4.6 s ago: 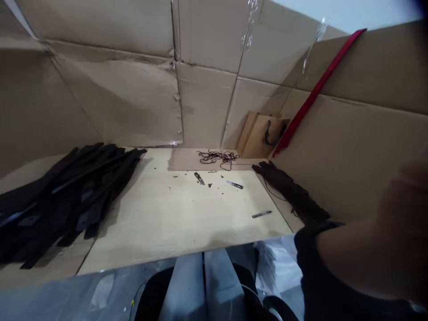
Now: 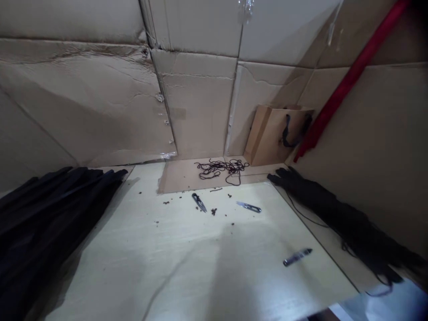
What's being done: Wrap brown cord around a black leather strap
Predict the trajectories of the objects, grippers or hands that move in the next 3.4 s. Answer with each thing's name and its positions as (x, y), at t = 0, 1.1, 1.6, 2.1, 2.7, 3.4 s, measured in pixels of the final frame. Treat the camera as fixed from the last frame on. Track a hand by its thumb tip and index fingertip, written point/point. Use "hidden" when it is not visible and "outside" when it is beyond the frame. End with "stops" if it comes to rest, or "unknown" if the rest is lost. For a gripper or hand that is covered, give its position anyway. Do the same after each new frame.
brown cord bundle wound on black strap: (334, 214) (334, 214) (334, 214) (334, 201) hidden hidden

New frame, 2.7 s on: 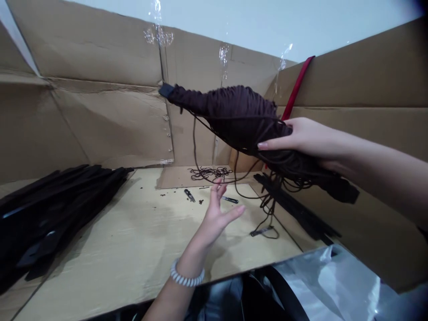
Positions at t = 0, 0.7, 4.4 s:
brown cord bundle wound on black strap: (257, 132) (262, 94) (169, 237)
left hand: (244, 204)/(222, 180) (193, 223)/(198, 230) unknown
right hand: (254, 146)/(258, 144) (275, 128)/(259, 132) (178, 297)/(181, 275)

